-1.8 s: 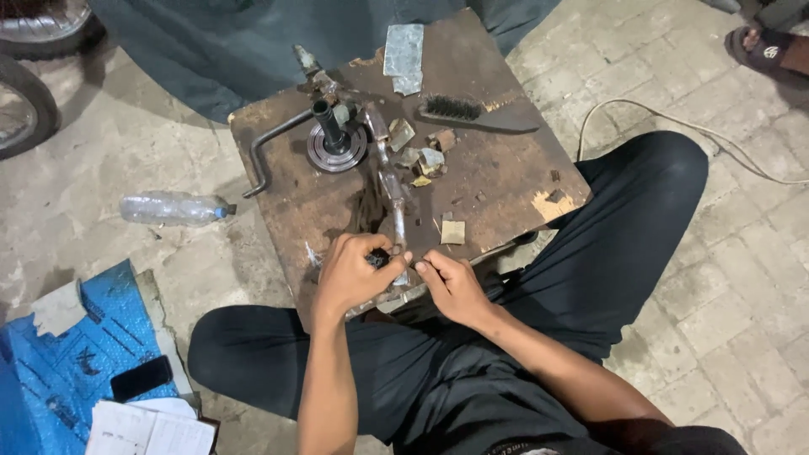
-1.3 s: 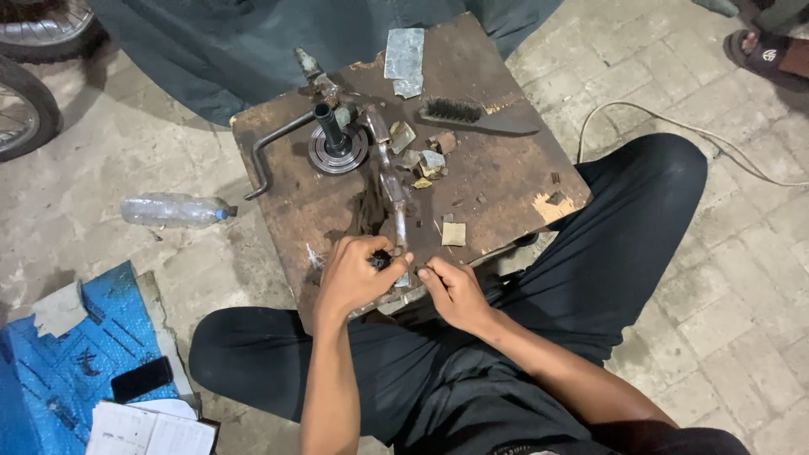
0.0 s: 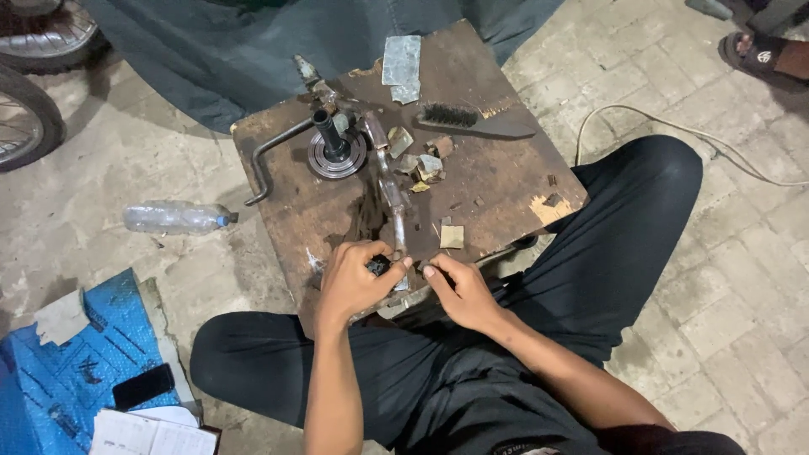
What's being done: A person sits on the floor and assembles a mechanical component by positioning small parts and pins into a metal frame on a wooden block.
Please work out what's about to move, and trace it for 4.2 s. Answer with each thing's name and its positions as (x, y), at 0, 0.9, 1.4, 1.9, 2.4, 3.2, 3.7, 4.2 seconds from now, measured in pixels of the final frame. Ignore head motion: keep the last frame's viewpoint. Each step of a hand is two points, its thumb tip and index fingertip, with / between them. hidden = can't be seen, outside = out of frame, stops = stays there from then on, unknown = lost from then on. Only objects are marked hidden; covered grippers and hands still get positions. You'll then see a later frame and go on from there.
flat steel cutter blade: hidden (420, 280) (420, 282) (420, 283) (420, 283) (420, 284) (421, 284) (415, 296)
right hand: (429, 266)/(434, 290) (412, 286)/(424, 288) (412, 290)/(428, 293) (411, 292)/(428, 295) (411, 291)/(426, 293) (416, 289)/(430, 301) (420, 293)/(435, 302) (416, 290)/(420, 313)

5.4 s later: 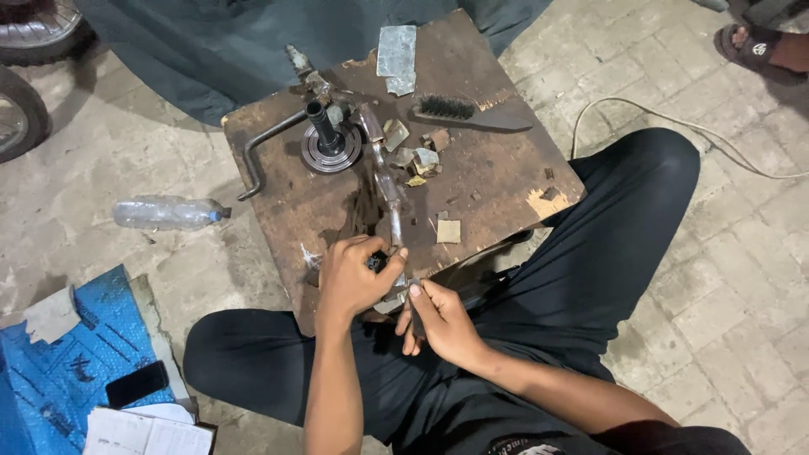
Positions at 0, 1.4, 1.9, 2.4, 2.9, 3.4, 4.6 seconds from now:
flat steel cutter blade: (415, 303) (418, 300) (416, 289) (414, 297) (431, 288) stops
right hand: (417, 285)/(407, 311) (422, 289)/(416, 313) (416, 289)/(412, 311) (409, 295)/(419, 323) (421, 295)/(423, 282) (418, 304)/(424, 296) (419, 302)/(424, 293)

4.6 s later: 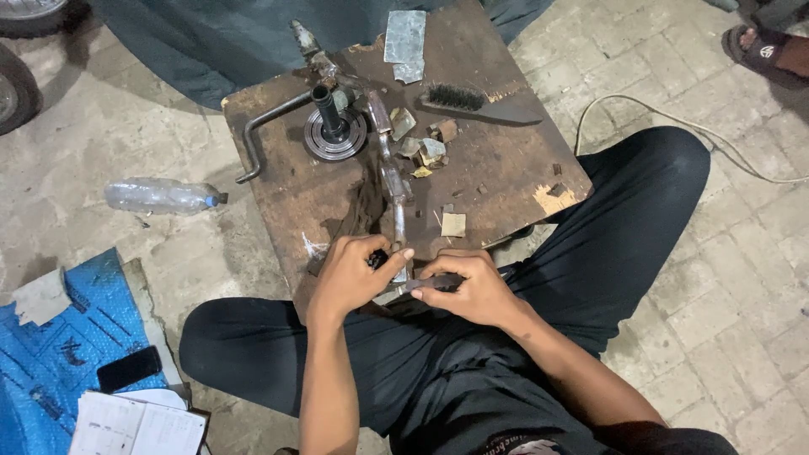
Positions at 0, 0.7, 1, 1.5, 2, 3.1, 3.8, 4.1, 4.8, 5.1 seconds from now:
flat steel cutter blade: (432, 283) (435, 283) (435, 283) (455, 265) (439, 281) (437, 266) (430, 292) (430, 291) (425, 297) (423, 297)
right hand: (420, 292)/(426, 283) (422, 285)/(426, 282) (423, 282)/(430, 282) (438, 271)/(450, 263) (426, 284)/(435, 277) (431, 271)/(428, 279) (426, 275)/(424, 279) stops

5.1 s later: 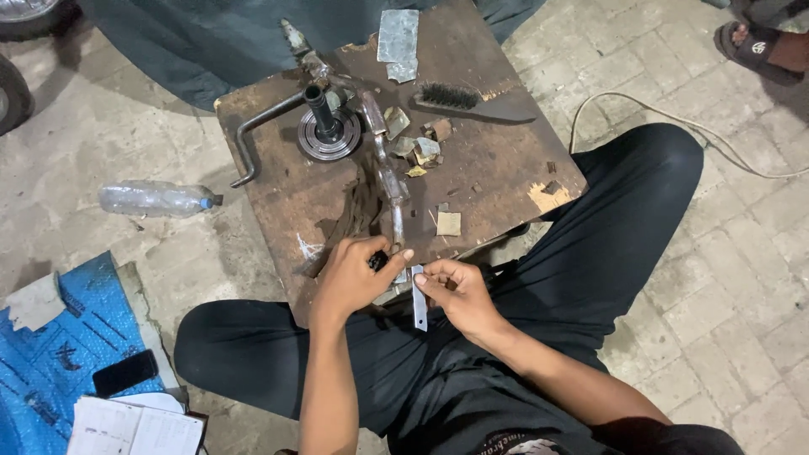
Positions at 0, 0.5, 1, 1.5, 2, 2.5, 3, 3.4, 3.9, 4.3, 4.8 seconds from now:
flat steel cutter blade: (420, 298) (423, 294) (423, 301) (423, 302) (424, 304) (428, 299) (425, 285) stops
right hand: (418, 279)/(416, 283) (425, 272)/(420, 278) (427, 275)/(418, 284) (425, 275)/(422, 289) (428, 277)/(423, 292) (430, 275)/(423, 288) (416, 287)/(407, 287) (416, 288)/(404, 287) (419, 285)/(419, 305) (420, 286)/(422, 307) (418, 284)/(437, 309)

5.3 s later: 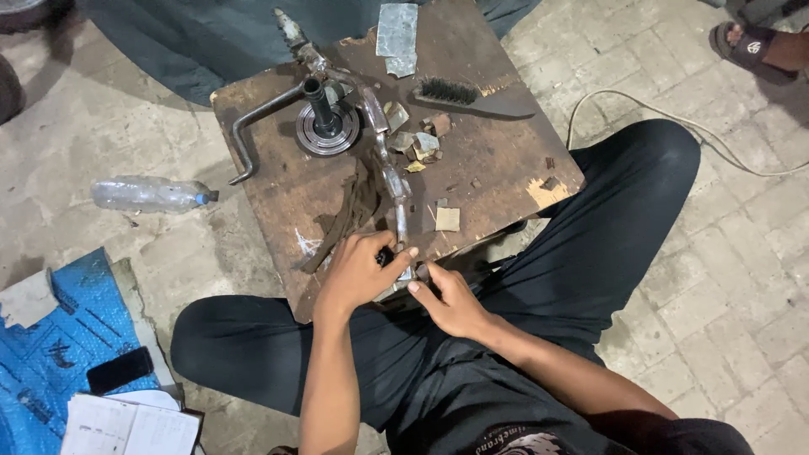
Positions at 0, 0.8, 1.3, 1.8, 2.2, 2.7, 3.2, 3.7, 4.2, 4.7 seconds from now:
bent metal footrest bar with pegs: (383, 153) (383, 153) (385, 154) (383, 150) (385, 148) (386, 154) (384, 148) (407, 135) (470, 108) (490, 119)
flat steel cutter blade: (422, 274) (421, 273) (423, 274) (423, 276) (424, 272) (431, 249) hidden hidden hidden hidden
left hand: (408, 249)/(386, 268) (408, 250)/(385, 270) (406, 249)/(385, 269) (407, 248)/(386, 267) (407, 246)/(385, 265) (408, 250)/(386, 264) (419, 278)/(395, 254) (419, 279)/(398, 243) (374, 256)/(376, 207) (370, 247)/(369, 208)
right hand: (415, 282)/(423, 299) (417, 278)/(422, 293) (417, 279)/(424, 296) (424, 270)/(425, 296) (425, 269)/(423, 295) (431, 249)/(428, 270) (365, 131)/(383, 132) (381, 128)/(404, 121) (457, 64)/(475, 74) (470, 94)/(489, 96)

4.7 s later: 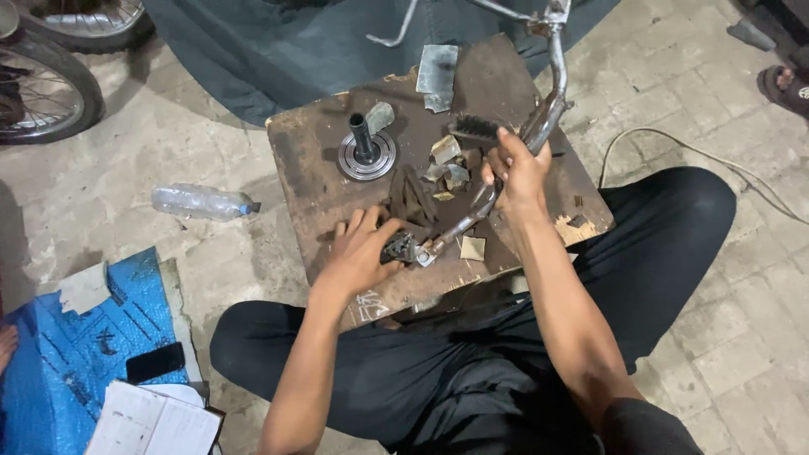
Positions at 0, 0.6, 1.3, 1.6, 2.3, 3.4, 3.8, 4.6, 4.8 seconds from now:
bent metal footrest bar with pegs: (521, 154) (524, 168) (527, 174) (526, 181) (523, 182) (480, 170) (473, 168) (449, 169) (449, 170)
left hand: (396, 267)/(399, 230) (396, 266)/(395, 246) (383, 255)/(375, 242) (384, 260)/(382, 244) (387, 270)/(382, 248) (383, 290)/(375, 268) (392, 291)/(378, 272) (403, 298)/(392, 276) (402, 301)/(389, 276)
right hand: (503, 130)/(521, 133) (504, 158)/(521, 177) (523, 158)/(533, 177) (517, 167)/(528, 182) (515, 167)/(527, 185) (460, 162)/(476, 168) (451, 151)/(463, 151) (444, 145)/(468, 149) (504, 181)/(482, 201)

